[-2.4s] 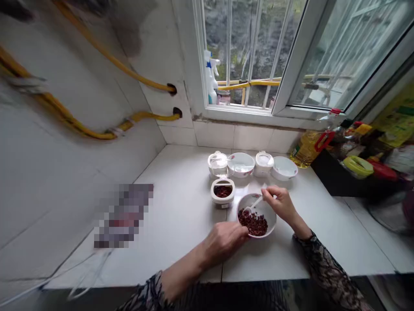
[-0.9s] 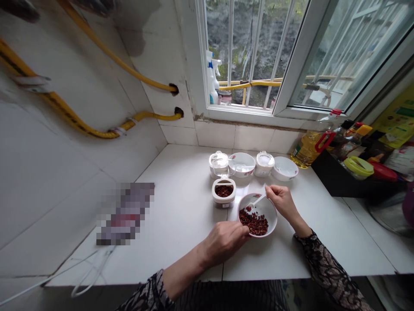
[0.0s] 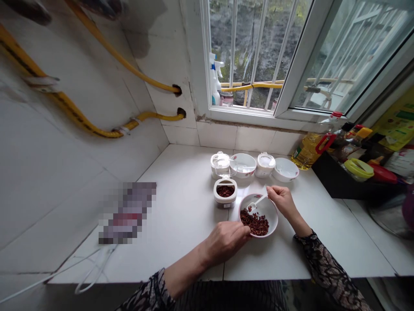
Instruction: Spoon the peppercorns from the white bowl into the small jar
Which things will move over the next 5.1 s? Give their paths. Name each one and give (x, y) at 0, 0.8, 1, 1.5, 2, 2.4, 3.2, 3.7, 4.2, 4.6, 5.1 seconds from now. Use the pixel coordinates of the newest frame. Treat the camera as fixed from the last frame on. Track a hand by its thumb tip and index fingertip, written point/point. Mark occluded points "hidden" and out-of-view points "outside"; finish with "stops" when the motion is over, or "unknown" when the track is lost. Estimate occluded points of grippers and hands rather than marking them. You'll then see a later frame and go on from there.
small white plastic spoon: (259, 201) (236, 183) (239, 180) (256, 198) (258, 201) (258, 200) (239, 179) (259, 190) (254, 203) (257, 201) (253, 186)
right hand: (265, 186)/(273, 200) (241, 175)/(248, 188) (249, 174)/(252, 187) (260, 190)/(267, 202) (266, 186)/(272, 200) (263, 186)/(271, 199) (247, 172)/(253, 186) (265, 179)/(272, 193) (257, 190)/(267, 203) (262, 186)/(269, 200) (262, 173)/(265, 188)

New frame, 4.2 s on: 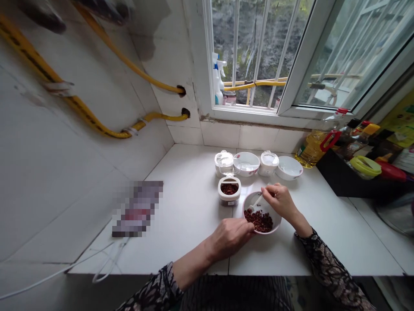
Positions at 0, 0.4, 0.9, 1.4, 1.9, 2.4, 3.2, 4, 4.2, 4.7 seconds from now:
small white plastic spoon: (258, 200) (261, 199) (256, 184) (255, 185) (258, 204) (258, 199) (260, 197) stops
left hand: (253, 231)/(252, 233) (252, 231)/(253, 232) (254, 231)/(253, 233) (254, 231)/(253, 233) (253, 231)/(252, 233) (244, 227)/(245, 217) stops
right hand: (261, 188)/(271, 201) (266, 184)/(273, 198) (265, 171)/(269, 186) (266, 175)/(270, 189) (258, 191)/(269, 204) (264, 187)/(271, 200) (267, 184)/(272, 199) stops

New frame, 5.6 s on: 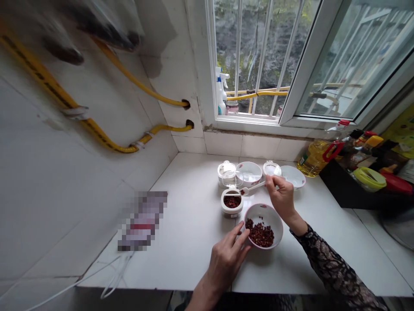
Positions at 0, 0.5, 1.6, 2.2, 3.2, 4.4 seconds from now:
small white plastic spoon: (254, 187) (261, 203) (262, 208) (242, 198) (266, 212) (255, 195)
right hand: (266, 178)/(269, 192) (268, 190)/(274, 204) (267, 193)/(274, 207) (245, 193)/(250, 202) (271, 196)/(278, 211) (266, 186)/(269, 199)

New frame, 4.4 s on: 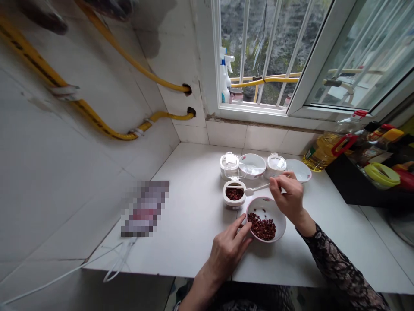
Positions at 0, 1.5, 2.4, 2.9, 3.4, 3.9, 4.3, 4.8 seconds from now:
small white plastic spoon: (259, 188) (263, 205) (267, 205) (261, 192) (259, 189) (261, 208) (266, 207) (268, 204)
right hand: (271, 180)/(274, 193) (267, 195)/(274, 209) (273, 191)/(280, 206) (272, 179)/(274, 194) (272, 181)/(273, 195) (264, 197)/(271, 210) (272, 193)/(277, 207) (273, 189)/(280, 204)

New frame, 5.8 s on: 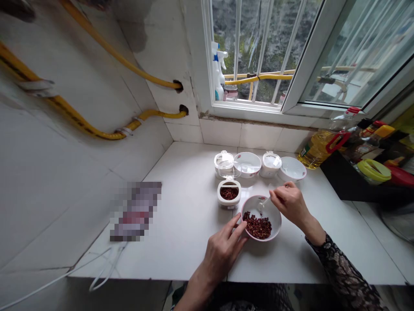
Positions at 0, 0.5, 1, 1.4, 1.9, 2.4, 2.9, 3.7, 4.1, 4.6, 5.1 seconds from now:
small white plastic spoon: (267, 199) (262, 208) (264, 205) (260, 195) (244, 190) (266, 204) (268, 206) (265, 203) (247, 182) (257, 193) (255, 207)
right hand: (270, 191)/(277, 204) (269, 193)/(277, 208) (270, 190)/(277, 205) (268, 179)/(274, 195) (247, 187)/(251, 196) (269, 195)/(278, 208) (274, 191)/(280, 205) (271, 188)/(279, 203) (260, 170)/(263, 186) (269, 181)/(273, 196) (258, 195)/(266, 209)

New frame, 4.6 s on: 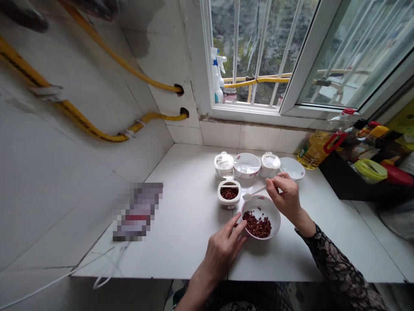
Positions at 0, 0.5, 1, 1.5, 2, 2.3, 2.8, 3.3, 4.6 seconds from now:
small white plastic spoon: (257, 192) (255, 206) (261, 202) (261, 198) (238, 187) (260, 193) (262, 203) (263, 202) (245, 186)
right hand: (268, 180)/(272, 195) (258, 195)/(266, 208) (266, 189)/(272, 202) (267, 183)/(273, 198) (242, 183)/(247, 192) (267, 181)/(274, 196) (263, 192)/(273, 207) (268, 188)/(275, 202) (254, 178)/(256, 189)

